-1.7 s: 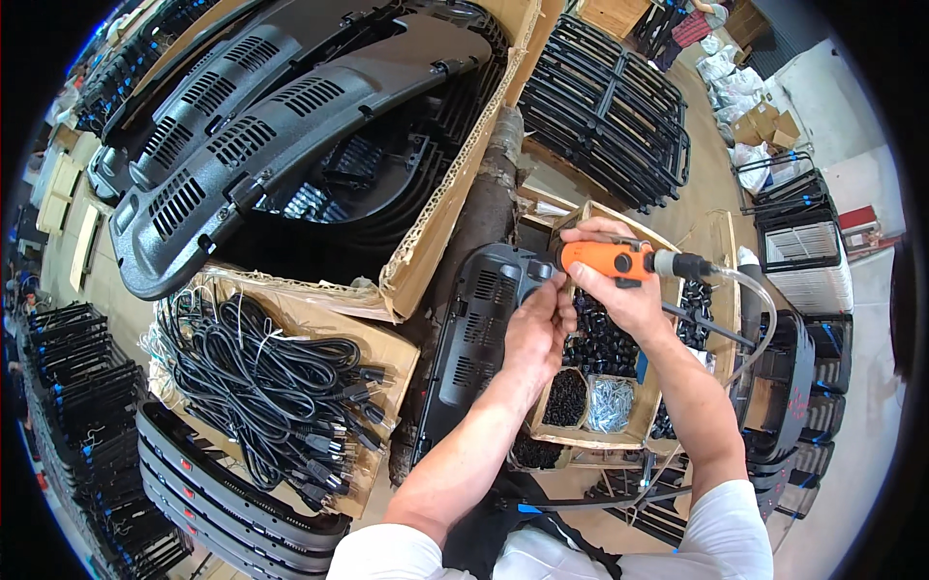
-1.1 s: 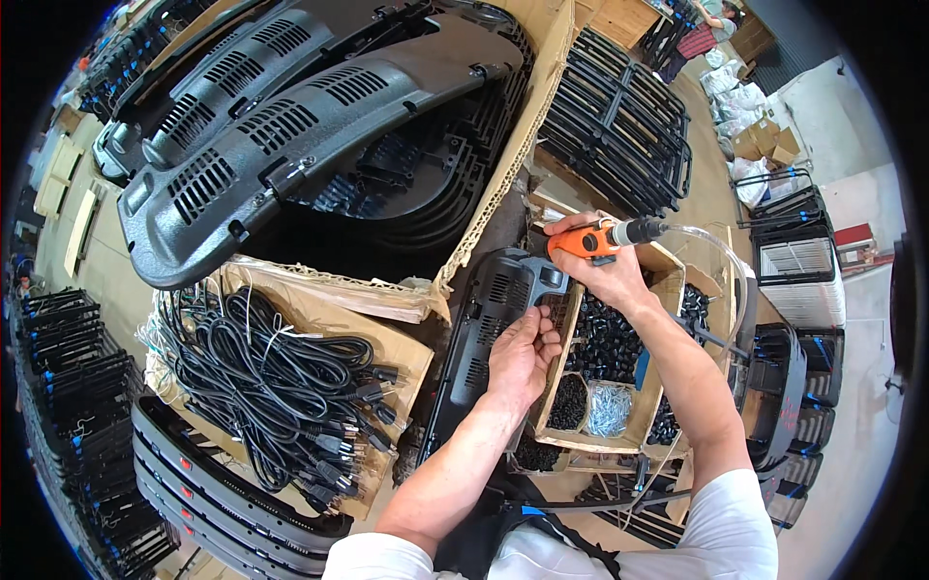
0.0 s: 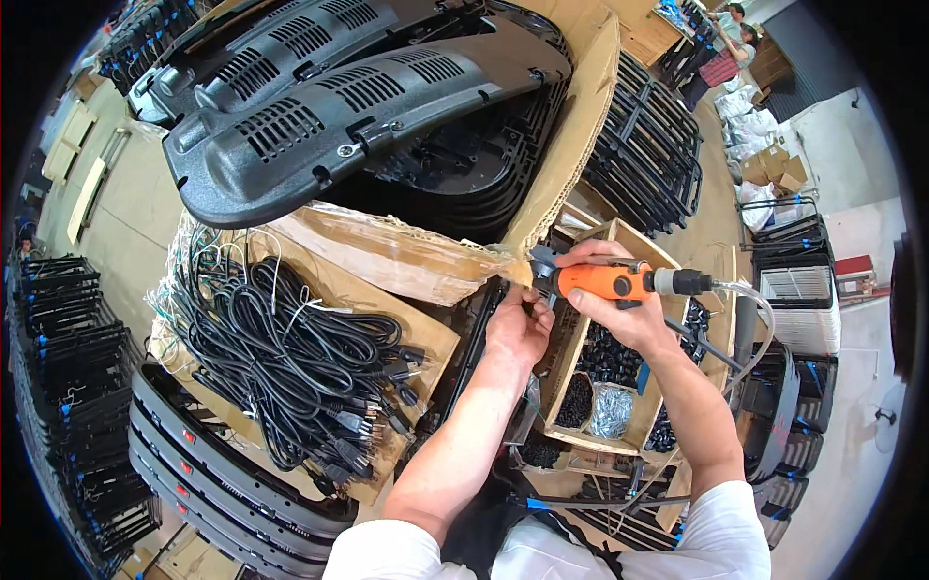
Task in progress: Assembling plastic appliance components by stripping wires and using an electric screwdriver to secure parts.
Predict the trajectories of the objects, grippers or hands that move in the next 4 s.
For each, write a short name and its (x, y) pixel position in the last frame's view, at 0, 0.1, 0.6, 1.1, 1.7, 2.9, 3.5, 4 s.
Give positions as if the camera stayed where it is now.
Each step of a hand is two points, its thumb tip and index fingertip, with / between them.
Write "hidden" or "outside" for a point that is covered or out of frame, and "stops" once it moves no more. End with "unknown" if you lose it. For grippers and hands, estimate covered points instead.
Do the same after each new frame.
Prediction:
orange pneumatic screwdriver: (607, 281) (587, 272) (568, 253) (551, 253) (701, 550) (597, 465) stops
black metal frame with vented plastic cover: (486, 348) (478, 350) (498, 362) (498, 362) (498, 362) (488, 363) (464, 414) outside
left hand: (512, 276)/(529, 278) (509, 274)/(526, 274) (549, 369)/(561, 362) (544, 413)/(555, 407) (564, 453)/(558, 441) (587, 501)/(574, 496) (518, 527)/(533, 523) outside
right hand: (574, 296)/(576, 252) (551, 289)/(555, 246) (532, 276)/(536, 249) (517, 269)/(522, 245) (681, 544)/(705, 517) (675, 329)/(679, 310) (769, 314)/(761, 319) unknown

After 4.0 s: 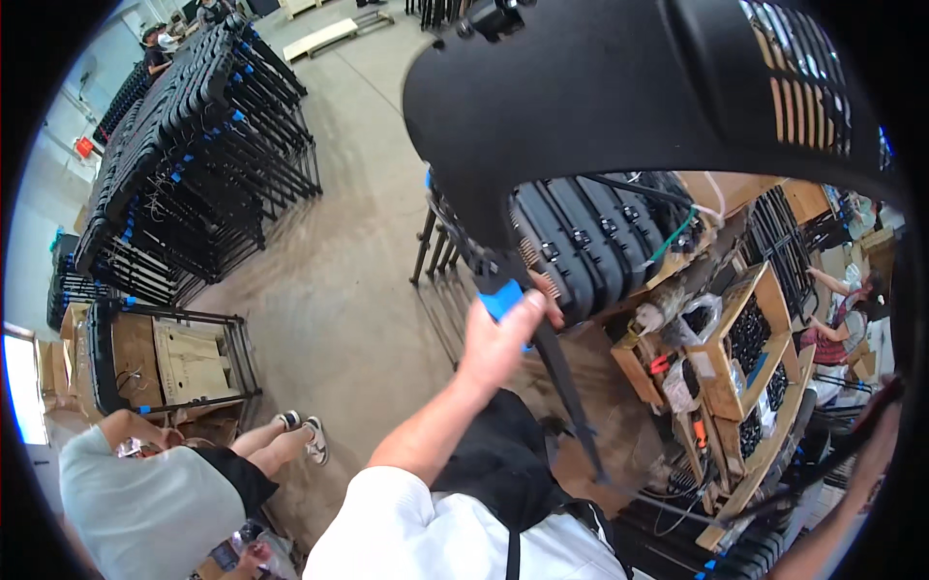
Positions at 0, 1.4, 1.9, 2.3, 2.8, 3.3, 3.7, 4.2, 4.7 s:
black metal frame with vented plastic cover: (639, 101) (469, 260) stops
black rectangular metal frame with blue clips: hidden outside outside outside outside outside outside (748, 499) (749, 393)
left hand: (540, 297)/(547, 290) (409, 369)/(406, 374) (552, 411)/(539, 411) (634, 543)/(629, 538) outside outside outside (730, 423)/(729, 414) (663, 281)/(653, 280)

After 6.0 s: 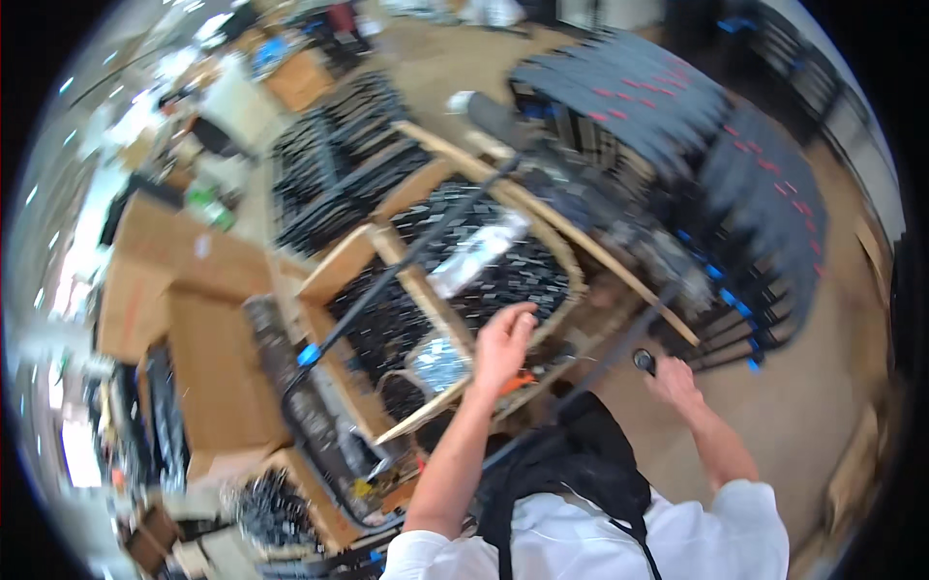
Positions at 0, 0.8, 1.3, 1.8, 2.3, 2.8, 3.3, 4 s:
black pneumatic drill: (649, 364) (726, 267) (720, 268) (720, 266) (613, 161) (519, 105) (522, 102) (525, 108)
left hand: (528, 319)/(529, 309) (729, 247)/(731, 251) (721, 252)/(724, 254) (726, 248)/(730, 252) (616, 136)/(625, 142) (511, 84)/(522, 86) (515, 84)/(525, 87) (519, 89)/(528, 92)
right hand: (649, 376)/(658, 363) (717, 288)/(726, 290) (709, 288)/(724, 306) (716, 296)/(721, 305) (619, 189)/(637, 201) (528, 120)/(539, 125) (531, 120)/(544, 125) (536, 129)/(544, 132)

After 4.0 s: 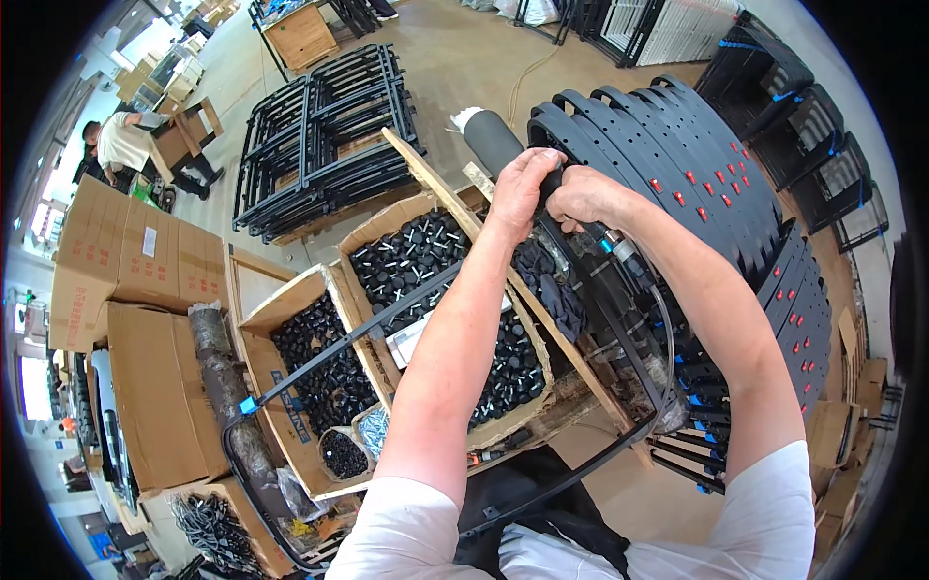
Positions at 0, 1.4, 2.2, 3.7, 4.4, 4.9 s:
black pneumatic drill: (552, 184) (319, 317) (339, 311) (468, 563) (479, 557) (415, 576)
left hand: (551, 154)/(562, 158) (299, 292)/(314, 283) (317, 291)/(332, 281) (463, 562)/(478, 549) (474, 561)/(487, 550) (384, 577)/(395, 568)
right hand: (556, 213)/(566, 220) (331, 339)/(354, 339) (356, 333)/(366, 332) (485, 575)/(506, 568) (491, 569)/(504, 554) outside/(424, 550)

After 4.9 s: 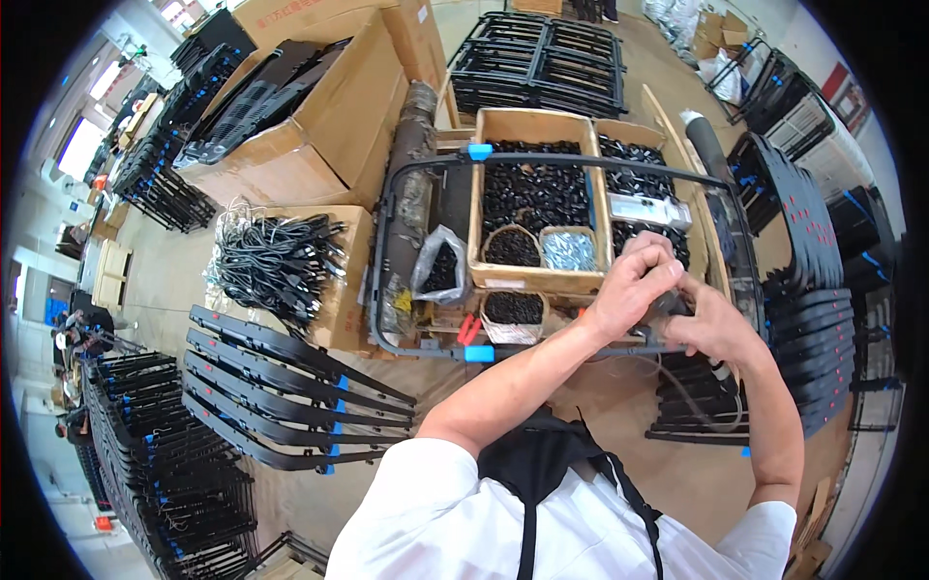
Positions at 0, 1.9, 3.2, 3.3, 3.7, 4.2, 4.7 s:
black pneumatic drill: (672, 302) (483, 215) (496, 223) (496, 222) (497, 220) stops
left hand: (671, 272)/(669, 278) (484, 194)/(464, 210) (502, 206)/(477, 217) (501, 205)/(477, 215) (502, 205)/(477, 210) stops
right hand: (663, 328)/(664, 297) (486, 239)/(489, 209) (506, 247)/(512, 214) (506, 246)/(512, 213) (505, 246)/(513, 211) (505, 239)/(513, 199) (506, 239)/(507, 215)

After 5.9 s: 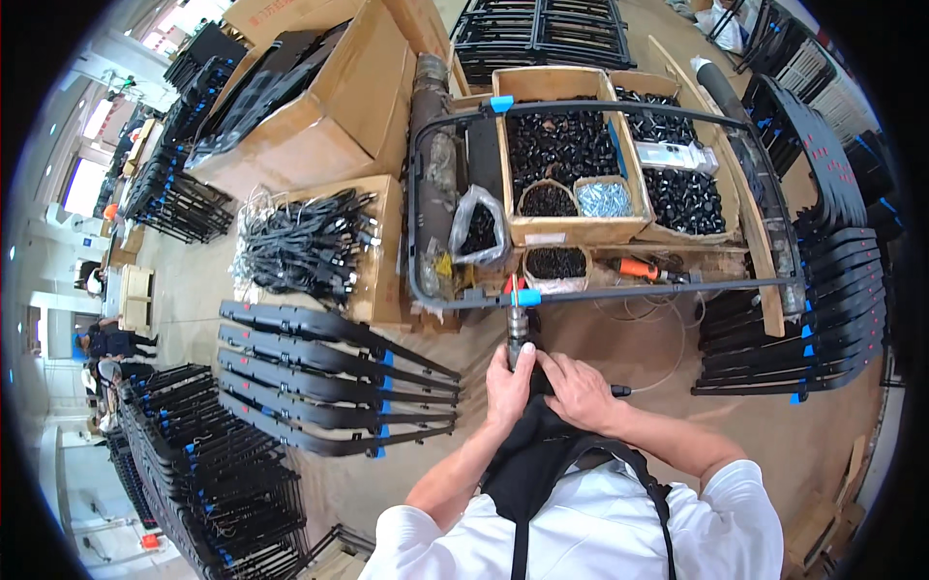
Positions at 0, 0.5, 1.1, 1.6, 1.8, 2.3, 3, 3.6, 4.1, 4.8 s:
black pneumatic drill: (527, 360) (518, 377) (516, 369) (516, 362) (515, 364) (516, 372) (530, 370) (537, 360) (542, 358) (552, 398)
left hand: (528, 344)/(525, 350) (516, 359)/(515, 369) (515, 349)/(511, 358) (516, 341)/(511, 351) (514, 345)/(511, 353) (515, 354)/(514, 365) (531, 351)/(526, 363) (537, 343)/(528, 352) (543, 344)/(534, 352) (556, 378)/(549, 385)
right hand: (549, 397)/(542, 351) (536, 411)/(534, 370) (530, 401)/(535, 356) (530, 394)/(528, 366) (531, 396)/(527, 372) (534, 402)/(529, 381) (545, 402)/(550, 363) (550, 395)/(556, 350) (555, 394)/(547, 361) (568, 423)/(567, 389)

